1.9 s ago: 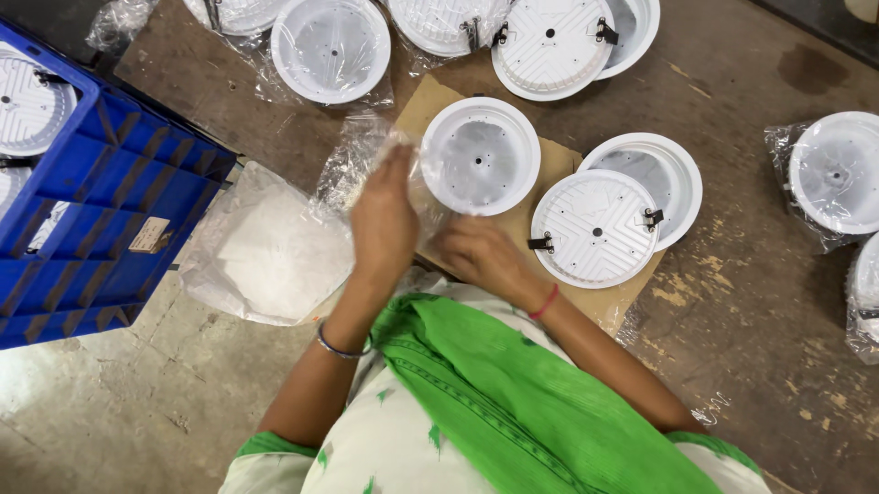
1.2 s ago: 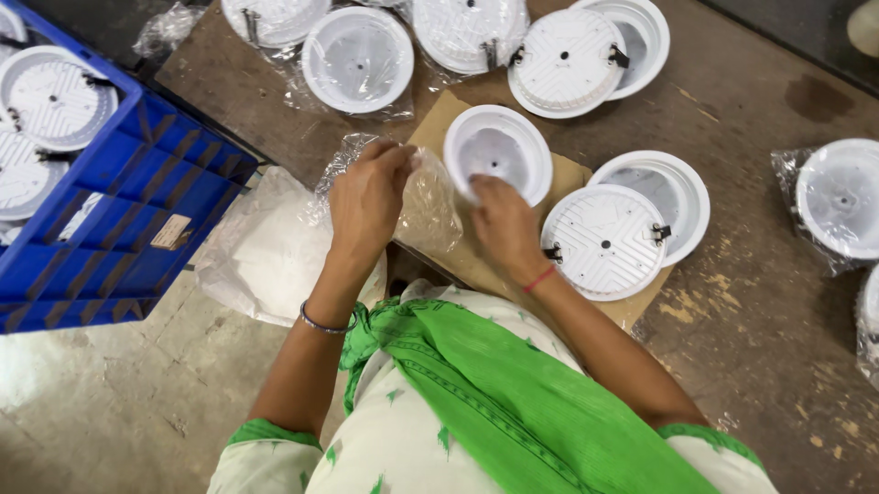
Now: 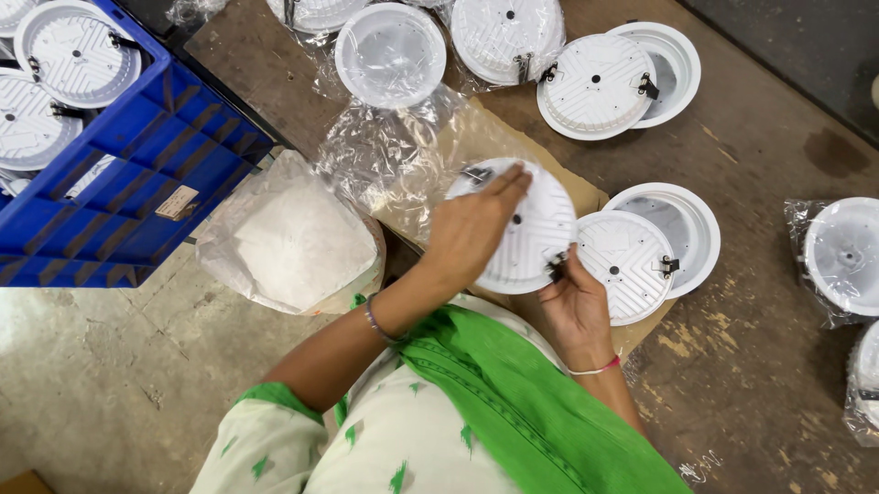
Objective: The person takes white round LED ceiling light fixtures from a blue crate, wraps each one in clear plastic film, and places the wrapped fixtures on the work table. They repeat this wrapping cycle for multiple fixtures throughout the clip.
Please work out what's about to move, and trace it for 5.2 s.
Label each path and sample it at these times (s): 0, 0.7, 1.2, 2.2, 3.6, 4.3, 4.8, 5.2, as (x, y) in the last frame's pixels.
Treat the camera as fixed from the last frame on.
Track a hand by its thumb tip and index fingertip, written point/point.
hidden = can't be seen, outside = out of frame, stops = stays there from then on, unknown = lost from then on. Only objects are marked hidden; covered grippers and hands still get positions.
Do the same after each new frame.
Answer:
white round LED fixture: (514, 225) (499, 209) (482, 216) (484, 233) (508, 280) (509, 283) (497, 275) (503, 276)
clear plastic bag: (405, 158) (490, 207) (491, 229) (501, 203) (508, 268) stops
left hand: (501, 208)/(522, 175) (554, 281)/(592, 266) (498, 308)/(516, 254) (472, 176)/(473, 162) (492, 246)/(510, 222) (507, 249)/(498, 232) (492, 232)/(511, 232) (491, 259)/(497, 244)
right hand: (577, 251)/(565, 237) (554, 244)/(544, 230) (536, 241)/(533, 222) (587, 205)/(578, 185) (521, 247)/(516, 231) (527, 248)/(506, 225) (526, 244)/(514, 228) (521, 243)/(510, 231)

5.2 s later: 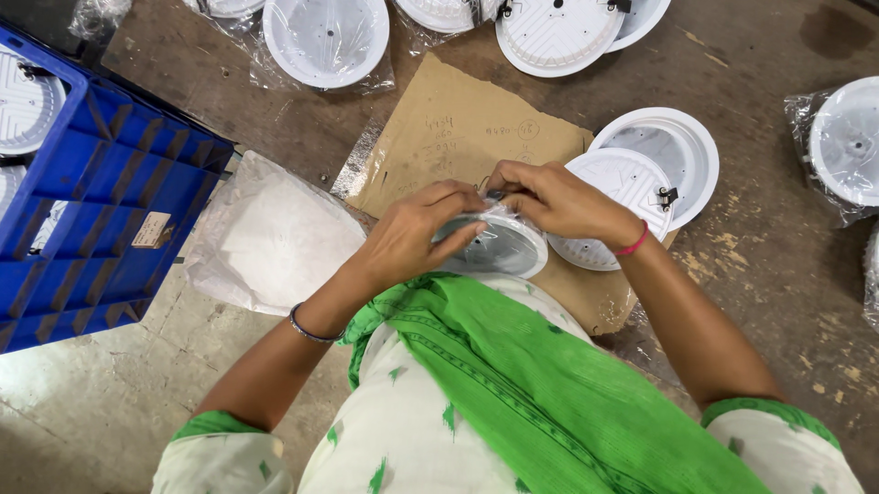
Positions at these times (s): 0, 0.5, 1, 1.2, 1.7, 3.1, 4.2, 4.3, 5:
white round LED fixture: (490, 244) (465, 234) (571, 223) (636, 236) (801, 195) (868, 128) outside stops
clear plastic bag: (490, 237) (465, 231) (572, 218) (628, 230) (798, 194) (868, 126) outside stops
plastic-wrapped white LED fixture: (874, 272) (874, 272) (874, 272) (874, 272) (874, 272) outside outside outside outside
left hand: (475, 227)/(478, 210) (454, 205)/(451, 177) (526, 165)/(543, 156) (622, 272)/(641, 270) (742, 186)/(732, 154) (799, 195)/(867, 119) (677, 85)/(692, 20) (579, 95)/(576, 59) (528, 233)/(522, 211)
right hand: (504, 203)/(492, 192) (488, 220)/(464, 183) (611, 255)/(649, 193) (725, 264)/(669, 224) (825, 223)/outside (828, 276)/outside outside outside (698, 248)/(702, 232)

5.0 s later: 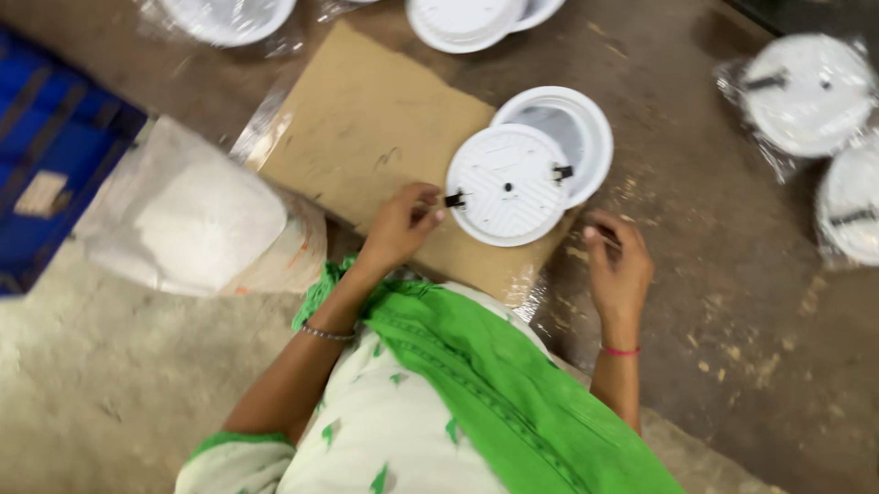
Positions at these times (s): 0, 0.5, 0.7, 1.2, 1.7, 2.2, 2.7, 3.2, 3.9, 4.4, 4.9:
clear plastic bag: hidden hidden hidden hidden hidden (80, 157) (243, 137) (346, 159) (303, 149) (308, 121) (410, 164)
left hand: (438, 214)/(434, 192) (353, 179)/(350, 165) (277, 197)/(262, 187) (249, 241)/(248, 239) (223, 217)/(209, 208) (51, 170)/(30, 121) (169, 150)/(147, 81) (311, 134)/(274, 91) (348, 158)/(347, 142) (406, 157)/(419, 138) (364, 143)/(321, 107)
right hand: (592, 230)/(596, 215) (444, 237)/(438, 226) (369, 230)/(361, 217) (321, 194)/(299, 150) (332, 201)/(316, 162) (219, 172)/(216, 75) (354, 108)/(358, 98) (429, 106)/(450, 117) (399, 137)/(420, 133) (373, 186)/(359, 154) (361, 158)/(366, 73)

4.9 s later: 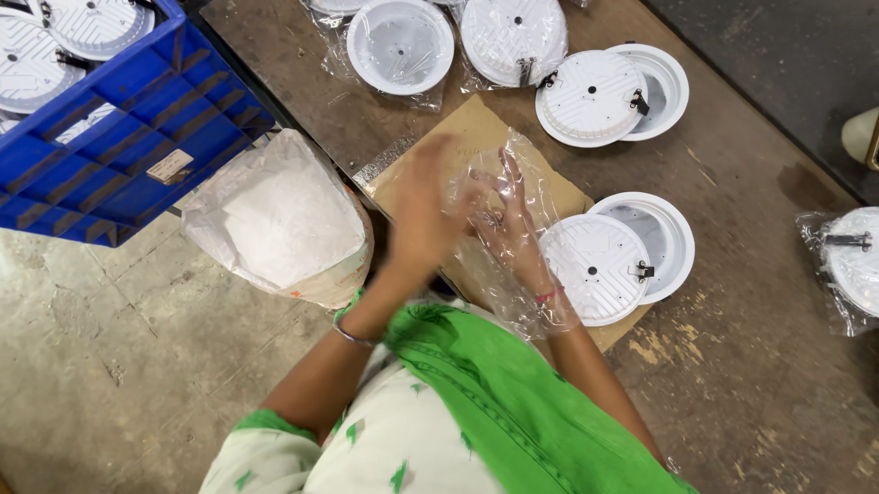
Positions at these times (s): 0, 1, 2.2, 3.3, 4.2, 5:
white round LED fixture: (592, 269) (592, 269) (579, 272) (534, 257) (486, 211) (511, 272)
clear plastic bag: (515, 233) (453, 190) (451, 190) (455, 182) (492, 223) (524, 235)
left hand: (481, 205)/(459, 169) (412, 116)/(407, 117) (502, 264)/(507, 210) (543, 253)/(550, 224) (475, 298)/(503, 227) (496, 197)/(503, 214)
right hand: (472, 216)/(503, 151) (449, 256)/(465, 190) (620, 274)/(639, 255) (568, 280)/(564, 259) (525, 243)/(527, 231) (593, 241)/(578, 234)

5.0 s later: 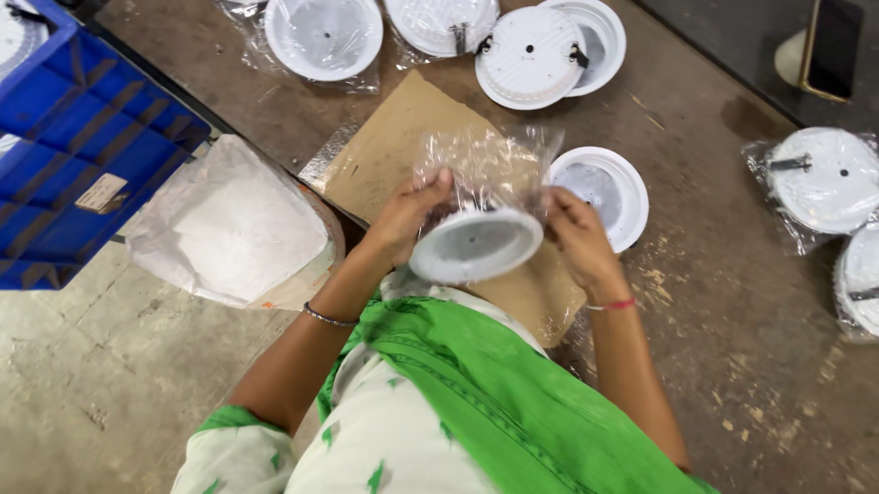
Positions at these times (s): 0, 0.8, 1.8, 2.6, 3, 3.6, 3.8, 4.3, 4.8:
white round LED fixture: (477, 246) (482, 261) (486, 284) (495, 288) (495, 284) (489, 280) (486, 281) (496, 279) (489, 277)
clear plastic bag: (483, 206) (499, 234) (488, 273) (498, 280) (497, 280) (494, 272) (492, 268) (496, 267) (490, 273)
left hand: (448, 172)/(458, 189) (457, 181)/(472, 169) (475, 240)/(483, 232) (509, 287)/(500, 246) (500, 276)/(484, 239) (511, 238)/(514, 226) (506, 215)/(518, 207) (468, 267)/(504, 239) (485, 244)/(497, 232)
right hand: (551, 201)/(536, 197) (514, 228)/(499, 208) (502, 252)/(492, 230) (527, 252)/(503, 236) (508, 248)/(497, 229) (505, 246)/(492, 220) (521, 247)/(493, 216) (514, 242)/(500, 230) (522, 240)/(499, 228)

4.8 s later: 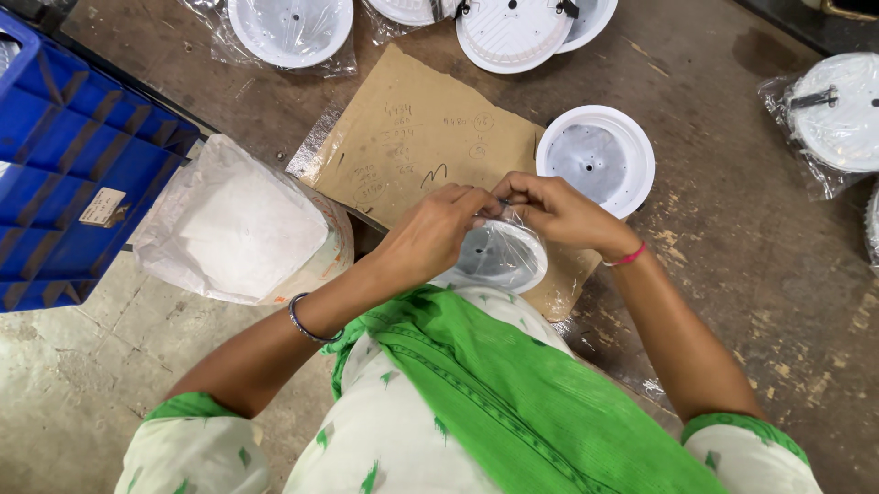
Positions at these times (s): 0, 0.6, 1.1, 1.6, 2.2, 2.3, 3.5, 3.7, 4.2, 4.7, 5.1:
white round LED fixture: (488, 255) (469, 255) (472, 212) (330, 78) (306, 13) (307, 14) (327, 27) (354, 43) (521, 159) (832, 312) (835, 310)
clear plastic bag: (488, 251) (469, 252) (471, 207) (330, 78) (307, 18) (308, 19) (328, 32) (355, 49) (518, 154) (825, 304) (828, 305)
left hand: (478, 222)/(490, 209) (480, 204)/(476, 195) (437, 148)/(424, 110) (300, 77)/(304, 59) (290, 36)/(254, 21) (292, 37)/(255, 24) (291, 39)/(273, 18) (316, 54)/(293, 28) (472, 163)/(462, 106) (486, 195)/(481, 154) (468, 193)/(466, 166)
right hand: (518, 213)/(493, 203) (485, 231)/(486, 203) (504, 176)/(502, 148) (374, 141)/(357, 87) (347, 34)/outside (348, 34)/outside (371, 56)/(402, 17) (403, 74)/(427, 36) (572, 196)/(572, 173) (766, 315)/(790, 303) (764, 308)/(801, 296)

